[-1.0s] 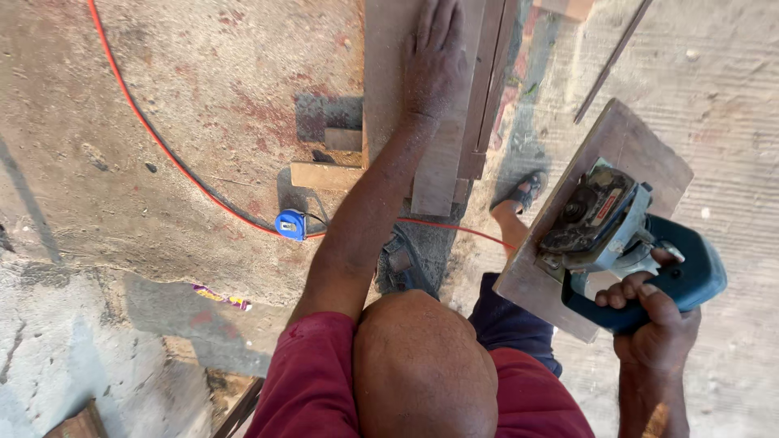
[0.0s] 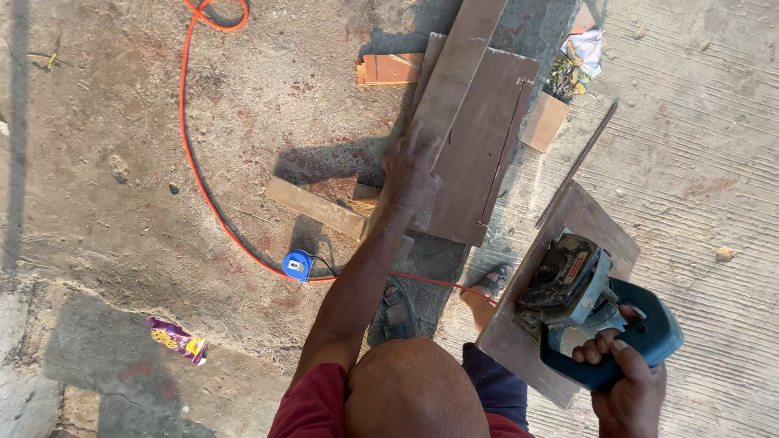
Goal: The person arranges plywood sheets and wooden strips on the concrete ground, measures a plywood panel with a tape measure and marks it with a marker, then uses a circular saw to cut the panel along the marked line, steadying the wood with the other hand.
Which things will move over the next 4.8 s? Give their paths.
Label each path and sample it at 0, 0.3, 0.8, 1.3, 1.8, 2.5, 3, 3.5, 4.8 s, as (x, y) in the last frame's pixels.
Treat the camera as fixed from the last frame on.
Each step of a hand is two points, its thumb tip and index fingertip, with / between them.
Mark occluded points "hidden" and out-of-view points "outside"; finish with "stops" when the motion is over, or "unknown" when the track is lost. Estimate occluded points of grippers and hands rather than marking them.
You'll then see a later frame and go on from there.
circular saw with wooden base: (582, 298) (564, 272) (405, 166) outside (350, 28) (410, 59) (387, 96) stops
wooden T-square: (441, 103) (328, 107) (285, 144) stops
orange power cord: (201, 189) (201, 189) (201, 189) (201, 189) (201, 189) (201, 189) (201, 189) (191, 176) (199, 197)
left hand: (432, 180)/(439, 138) (337, 156)/(327, 108) (319, 254)/(320, 245) (353, 279)/(353, 269) (363, 289)/(364, 275) (386, 269)/(388, 256) (422, 227)/(426, 214) (429, 255)/(429, 236) (378, 213)/(379, 189)
right hand: (615, 346)/(624, 311) (608, 321)/(615, 283) (475, 208)/(489, 164) (321, 35)/(313, 7) (422, 81)/(404, 59) (420, 117)/(396, 118) (479, 212)/(486, 202) (444, 268)/(447, 258) (445, 239)/(450, 228)

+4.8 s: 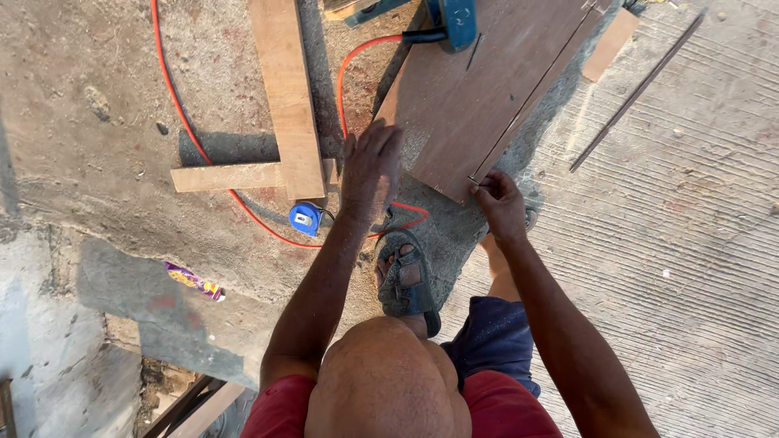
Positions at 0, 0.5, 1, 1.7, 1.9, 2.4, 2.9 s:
left hand: (397, 158)/(399, 129) (398, 157)/(391, 111) (395, 157)/(383, 105) (465, 139)/(443, 86) (461, 145)/(440, 92) (463, 146)/(440, 92) (450, 146)/(435, 95)
right hand: (473, 188)/(480, 175) (472, 186)/(477, 174) (485, 177)/(481, 171) (579, 32)/(573, 24) (578, 43)/(573, 29) (578, 42)/(574, 31) (543, 150)/(547, 139)

